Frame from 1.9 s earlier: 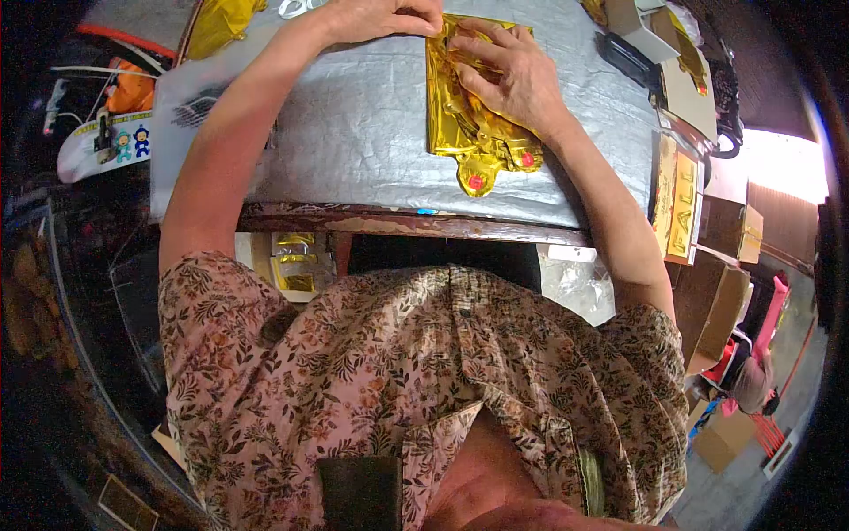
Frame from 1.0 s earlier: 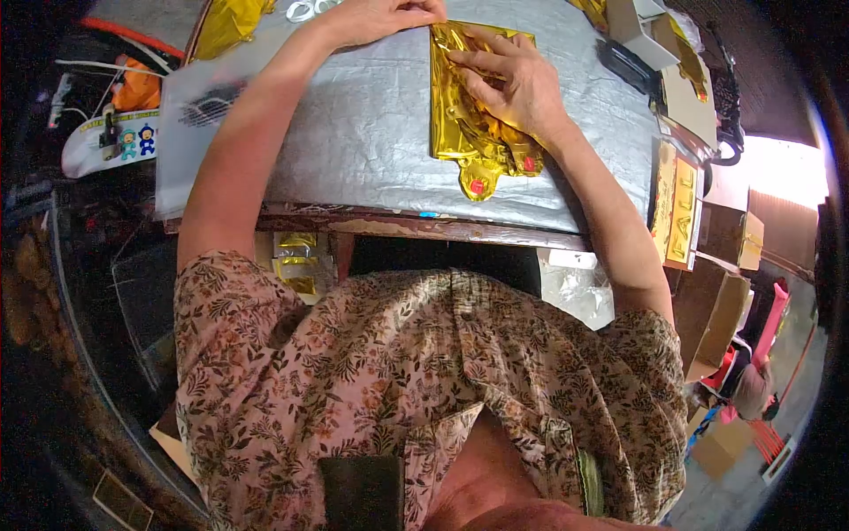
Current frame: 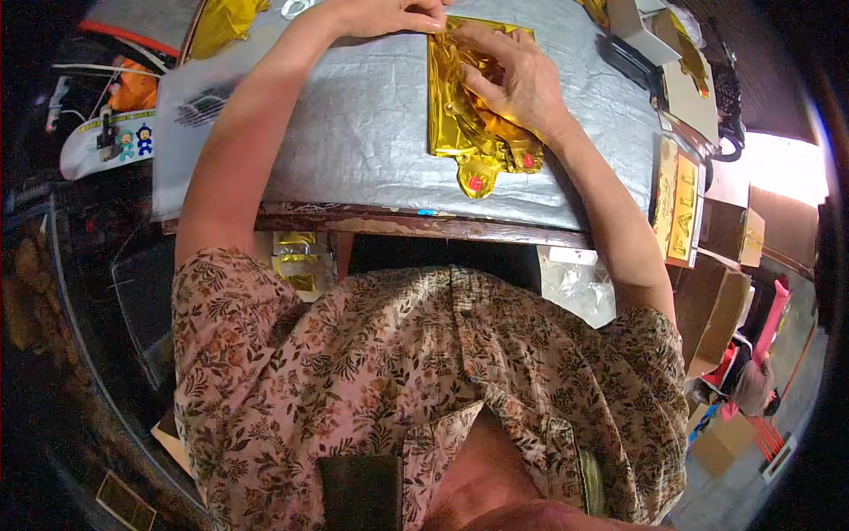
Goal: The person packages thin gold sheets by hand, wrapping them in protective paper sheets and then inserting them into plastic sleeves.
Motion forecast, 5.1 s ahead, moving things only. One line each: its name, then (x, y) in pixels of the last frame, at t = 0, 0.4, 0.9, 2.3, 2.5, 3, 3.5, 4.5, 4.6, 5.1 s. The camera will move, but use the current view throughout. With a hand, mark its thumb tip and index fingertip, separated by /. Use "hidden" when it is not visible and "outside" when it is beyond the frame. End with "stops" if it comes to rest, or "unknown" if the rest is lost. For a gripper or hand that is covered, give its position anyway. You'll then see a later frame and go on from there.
gold foil balloon sheet: (480, 97) (481, 97) (481, 96) (482, 97) (482, 96) (481, 98) (483, 101) (488, 102) (491, 106) (493, 115)
left hand: (441, 26)/(436, 24) (441, 30)/(436, 30) (442, 29)/(434, 30) (442, 17)/(437, 3) (439, 15)/(437, 3) (439, 20)/outside (458, 26)/(450, 19) (478, 59)/(470, 33) (483, 67)/(494, 36) (485, 70)/(526, 63)
right hand: (469, 68)/(457, 41) (476, 68)/(468, 41) (477, 69)/(459, 50) (479, 70)/(453, 52) (478, 71)/(452, 53) (478, 70)/(452, 52) (475, 72)/(455, 54) (571, 97)/(561, 80) (559, 101)/(548, 85) (557, 124)/(539, 96)

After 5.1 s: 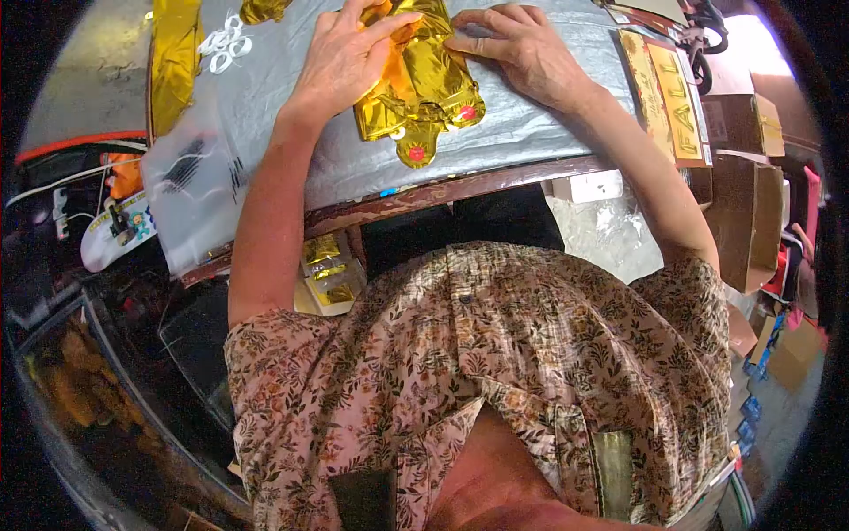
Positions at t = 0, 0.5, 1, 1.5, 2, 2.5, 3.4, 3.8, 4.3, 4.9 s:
gold foil balloon sheet: (413, 76) (420, 76) (421, 75) (416, 73) (414, 77) (415, 78) (403, 72) (404, 66) (398, 48) (400, 61)
left hand: (387, 38)/(422, 12) (403, 32)/(436, 5) (403, 31)/(433, 1) (412, 31)/outside (417, 41)/(452, 5) (418, 35)/(440, 9) (317, 82)/(332, 51) (381, 94)/(416, 72) (386, 90)/(399, 61) (343, 96)/(357, 74)
right hand: (483, 57)/(448, 37) (485, 69)/(471, 48) (467, 20)/(470, 43) (451, 52)/(459, 68) (457, 78)/(468, 94) (473, 61)/(451, 43) (474, 57)/(449, 44) (475, 52)/(450, 41) (475, 69)/(456, 43) (477, 65)/(455, 51)

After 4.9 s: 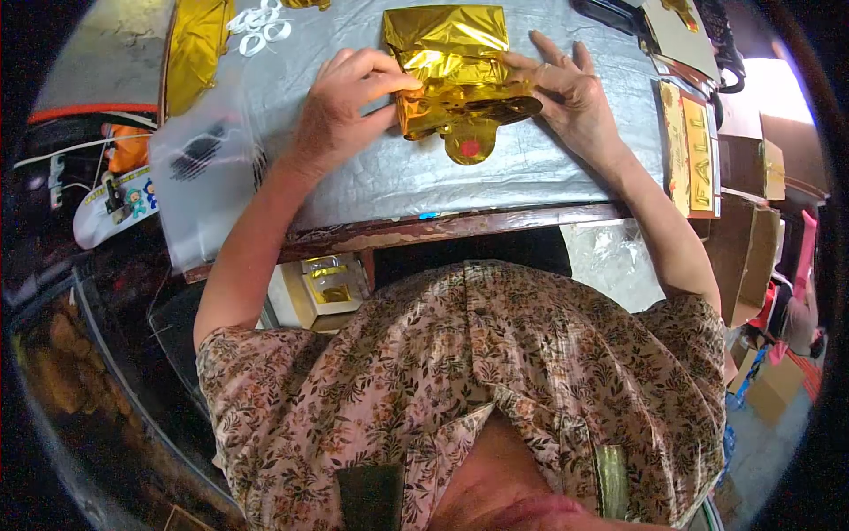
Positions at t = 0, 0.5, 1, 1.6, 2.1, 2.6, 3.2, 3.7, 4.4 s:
gold foil balloon sheet: (455, 77) (449, 48) stops
left hand: (391, 103)/(413, 84) (408, 88)/(385, 87) (409, 91)/(389, 85) (406, 109)/(386, 103) (404, 93)/(382, 96) (410, 80)/(395, 57) (441, 93)/(455, 50) stops
right hand: (527, 94)/(509, 76) (508, 84)/(506, 77) (508, 85)/(505, 69) (511, 94)/(507, 73) (507, 82)/(509, 73) (504, 77)/(512, 73) (516, 82)/(522, 49) (516, 136)/(501, 82) (497, 68)/(517, 60)

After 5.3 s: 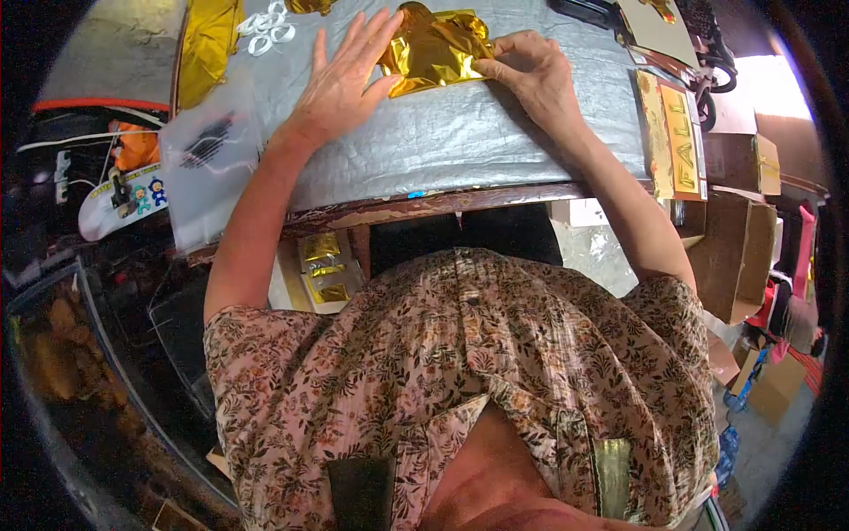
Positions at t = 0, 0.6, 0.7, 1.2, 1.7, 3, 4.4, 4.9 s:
gold foil balloon sheet: (431, 50) (434, 82) (433, 81) (440, 75) (435, 70) (433, 66) (425, 70) (428, 70)
left hand: (397, 77)/(404, 17) (482, 148)/(496, 103) (480, 143)/(492, 104) (483, 131)/(496, 102) (450, 95)/(440, 92) (449, 124)/(441, 118) (411, 115)/(397, 107) (417, 73)/(393, 40)
right hand: (483, 68)/(493, 55) (495, 102)/(482, 88) (497, 103)/(483, 85) (496, 101)/(494, 86) (488, 91)/(488, 85) (480, 87)/(476, 83) (496, 94)/(497, 89) (496, 93)/(496, 92)

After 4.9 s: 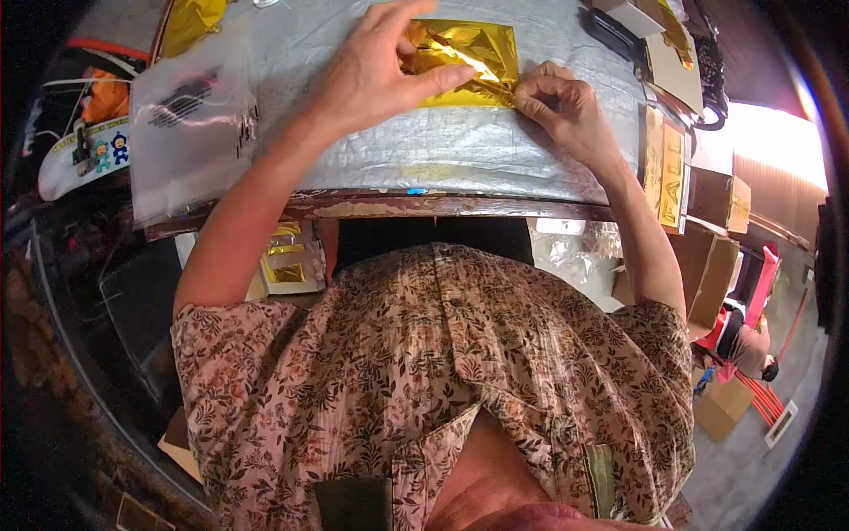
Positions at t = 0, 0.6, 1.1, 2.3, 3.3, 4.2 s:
gold foil balloon sheet: (460, 62) (468, 68) (469, 70) (467, 69) (474, 67) (486, 136)
left hand: (456, 64)/(434, 22) (467, 51)/(441, 44) (468, 58)/(440, 48) (451, 111)/(473, 83) (429, 105)/(441, 91) (467, 132)/(476, 106)
right hand: (520, 101)/(520, 100) (521, 103)/(525, 102) (470, 155)/(474, 82) (475, 148)/(478, 83) (474, 145)/(480, 83) (534, 150)/(514, 128)

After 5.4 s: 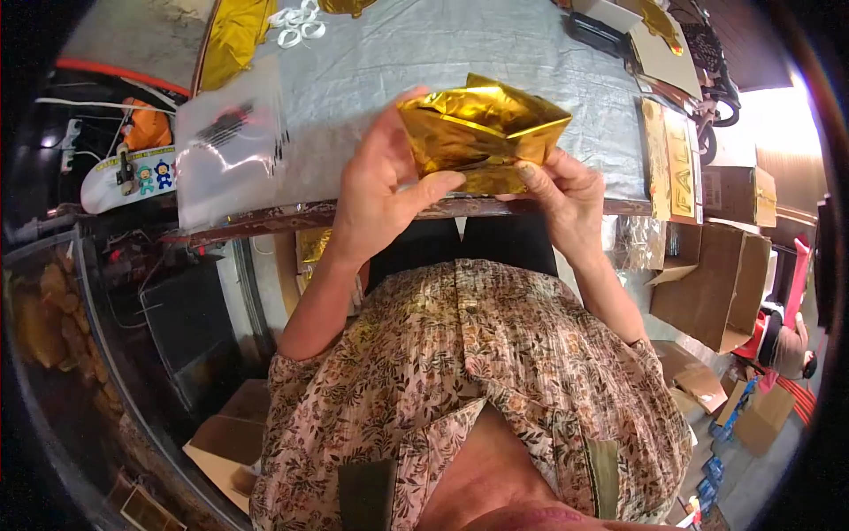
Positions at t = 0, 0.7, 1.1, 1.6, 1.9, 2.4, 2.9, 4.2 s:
gold foil balloon sheet: (483, 133) (468, 138) (464, 127) (469, 112) (474, 122) (479, 122) (478, 123) (479, 103)
left hand: (458, 178)/(433, 97) (444, 157)/(434, 100) (430, 143)/(410, 81) (413, 132)/(432, 121) (430, 165)/(449, 146) (466, 150)/(496, 124) (457, 156)/(492, 130) (476, 88)/(492, 51)
right hand: (517, 167)/(509, 146) (508, 177)/(503, 149) (516, 159)/(509, 140) (513, 104)/(496, 87) (516, 113)/(495, 101) (533, 122)/(496, 102) (528, 127)/(493, 104) (521, 116)/(496, 85)

